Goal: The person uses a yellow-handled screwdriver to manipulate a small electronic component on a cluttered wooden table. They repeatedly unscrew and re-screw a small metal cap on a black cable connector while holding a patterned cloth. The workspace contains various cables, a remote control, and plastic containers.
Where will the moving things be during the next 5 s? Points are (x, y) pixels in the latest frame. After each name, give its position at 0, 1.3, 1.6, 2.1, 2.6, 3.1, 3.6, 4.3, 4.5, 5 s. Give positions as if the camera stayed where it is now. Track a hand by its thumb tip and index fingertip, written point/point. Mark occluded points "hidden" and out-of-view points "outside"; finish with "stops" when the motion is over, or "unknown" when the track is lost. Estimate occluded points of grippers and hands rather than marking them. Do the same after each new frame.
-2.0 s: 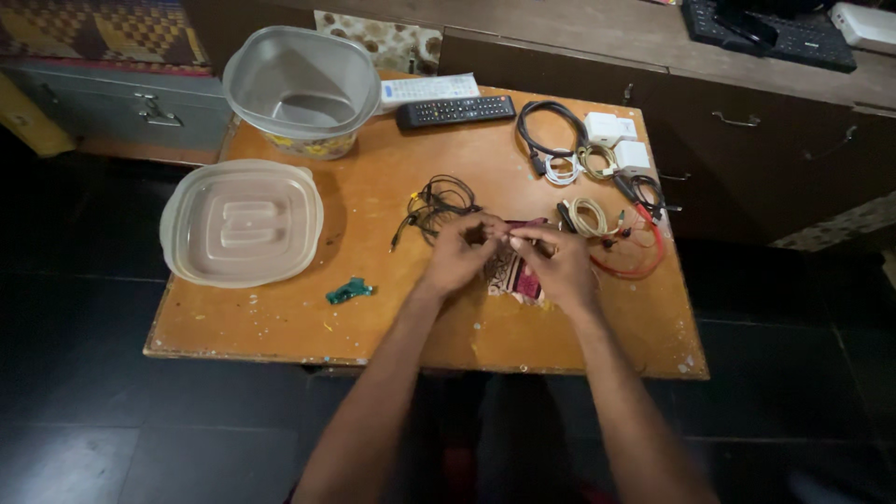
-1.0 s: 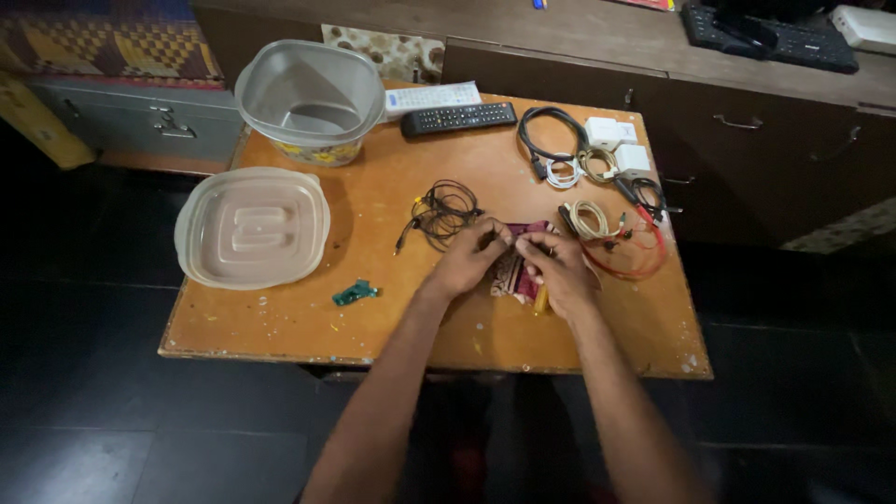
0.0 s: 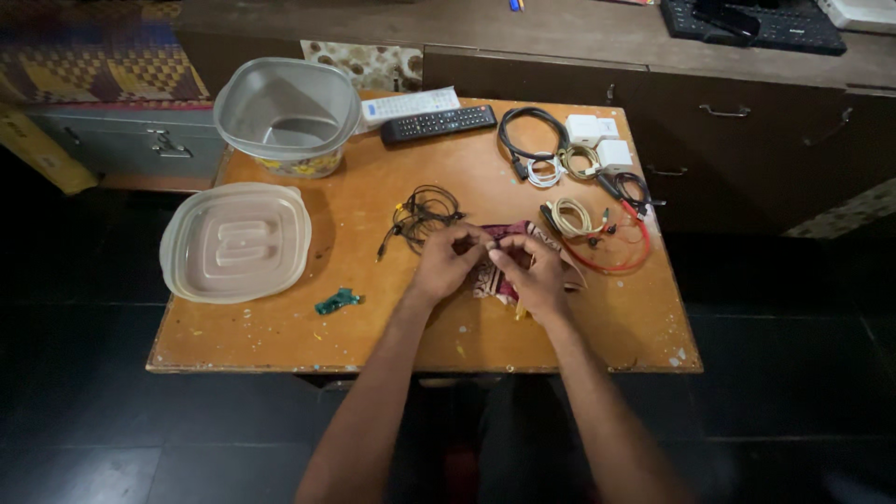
yellow-handled screwdriver: (521, 304) (511, 300) (515, 301) (518, 300) (518, 302) (518, 303) (517, 303) (553, 224) (509, 183) (511, 203)
small yellow connector cap: (491, 245) (494, 246) (496, 249) (496, 250) (502, 250) (500, 247) (501, 245) (472, 225) stops
left hand: (485, 247)/(488, 242) (486, 247)/(492, 244) (492, 246)/(492, 244) (488, 256)/(492, 243) (490, 252)/(495, 242) (490, 251)/(490, 243) (495, 253)/(497, 242) (469, 232)/(473, 222) stops
right hand: (495, 253)/(497, 250) (498, 251)/(495, 252) (497, 249)/(494, 254) (504, 250)/(498, 257) (506, 252)/(499, 260) (506, 249)/(501, 253) (503, 251)/(502, 246) (524, 189)/(535, 137) (502, 181)/(497, 154) (523, 243)/(521, 232)

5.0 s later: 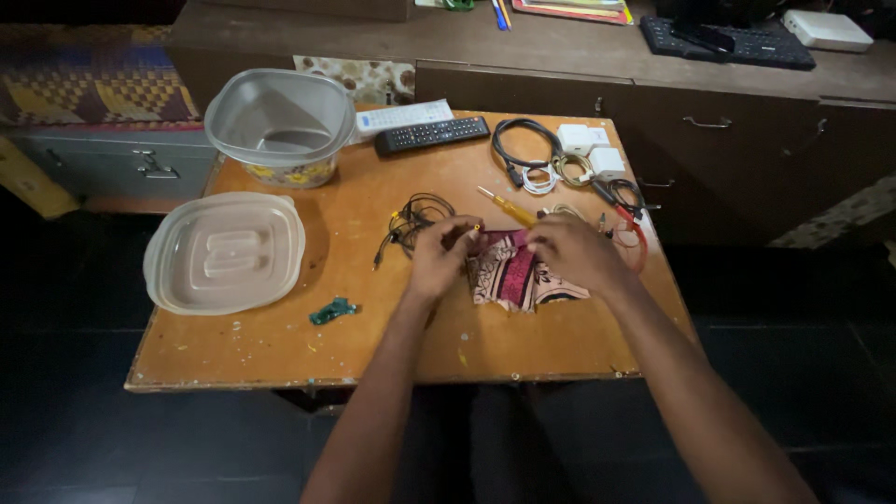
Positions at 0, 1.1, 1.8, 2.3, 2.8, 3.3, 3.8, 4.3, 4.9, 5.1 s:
pink patterned cloth: (515, 270) (498, 281) (500, 281) (498, 277) (500, 280) (503, 273) (501, 279) (500, 277) (508, 273) (501, 281)
left hand: (474, 234)/(481, 223) (489, 242)/(491, 235) (490, 241)/(491, 238) (487, 232)/(493, 226) (491, 240)/(491, 240) (488, 232)/(489, 238) (492, 235)/(490, 241) (479, 229)/(479, 221) (464, 235)/(472, 228) (473, 244)/(478, 242)
right hand: (530, 247)/(527, 237) (501, 243)/(498, 236) (506, 240)/(503, 234) (511, 242)/(507, 225) (508, 249)/(505, 234) (521, 233)/(521, 219) (505, 249)/(502, 237) (517, 242)/(516, 228) (547, 232)/(542, 234) (530, 246)/(527, 246)

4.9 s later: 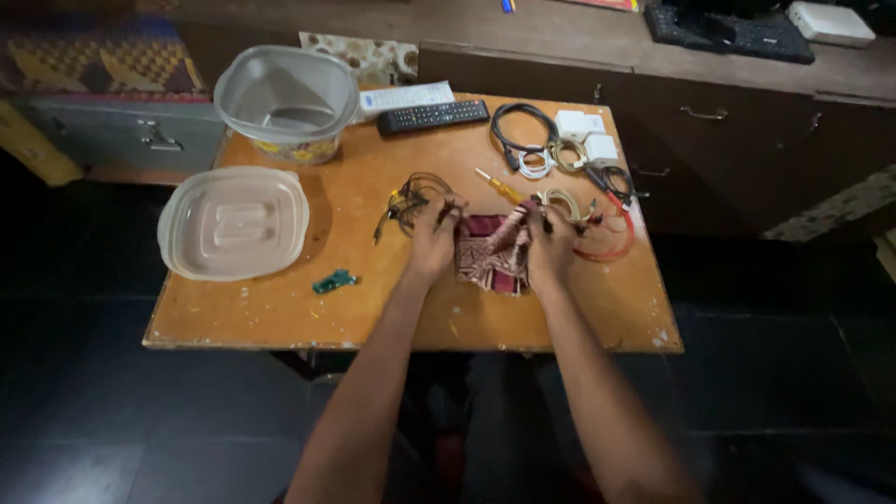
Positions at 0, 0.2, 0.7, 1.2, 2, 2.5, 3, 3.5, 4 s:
yellow-handled screwdriver: (503, 188) (503, 188) (503, 188) (503, 188) (499, 193) (551, 218) (536, 269) (532, 265) (548, 270)
pink patterned cloth: (494, 252) (488, 259) (493, 252) (489, 254) (499, 265) (494, 266) (492, 270) (491, 268) (491, 258)
left hand: (454, 214)/(461, 207) (461, 222)/(466, 220) (496, 280)/(487, 264) (475, 258)/(469, 251) (481, 264)/(476, 254) (466, 254)/(465, 248) (473, 249)/(467, 245) (477, 248)/(471, 241) (482, 256)/(486, 253)
right hand: (532, 214)/(528, 216) (516, 226)/(514, 227) (513, 229)/(521, 209) (507, 243)/(510, 235) (508, 204)/(501, 179) (548, 227)/(533, 200) (512, 265)/(501, 256) (510, 260)/(502, 252) (527, 262)/(510, 252)

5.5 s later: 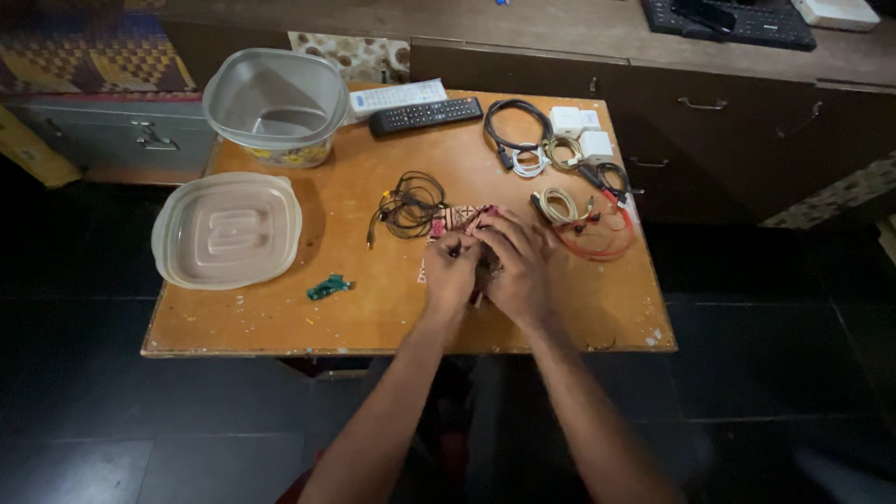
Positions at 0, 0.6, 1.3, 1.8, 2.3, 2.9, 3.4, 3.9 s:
pink patterned cloth: (469, 244) (479, 246) (488, 259) (490, 260) (488, 258) (478, 263) stops
small yellow connector cap: hidden hidden hidden hidden hidden (460, 229) (478, 236) (483, 239)
left hand: (476, 247)/(481, 247) (483, 245)/(479, 247) (492, 242)/(494, 231) (493, 244)/(497, 237) (472, 232)/(476, 215) (462, 237)/(459, 215) (474, 241)/(481, 227) (474, 246)/(480, 229)
right hand: (479, 257)/(477, 229) (492, 256)/(489, 235) (508, 250)/(502, 230) (503, 244)/(509, 235) (509, 239)/(510, 226) (497, 246)/(498, 235) stops

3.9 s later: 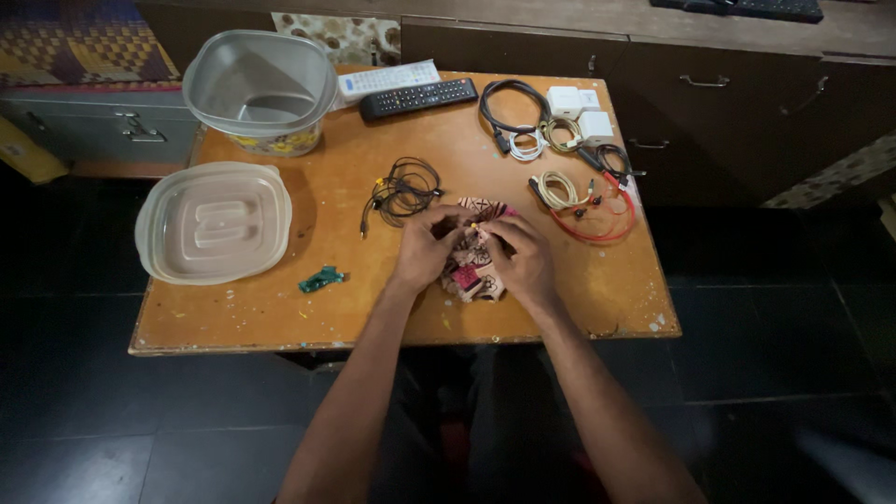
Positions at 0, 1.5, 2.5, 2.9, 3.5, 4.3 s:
left hand: (464, 232)/(471, 215) (466, 229)/(468, 220) (467, 241)/(475, 230) (457, 216)/(456, 196) (464, 228)/(469, 221) (465, 235)/(471, 223)

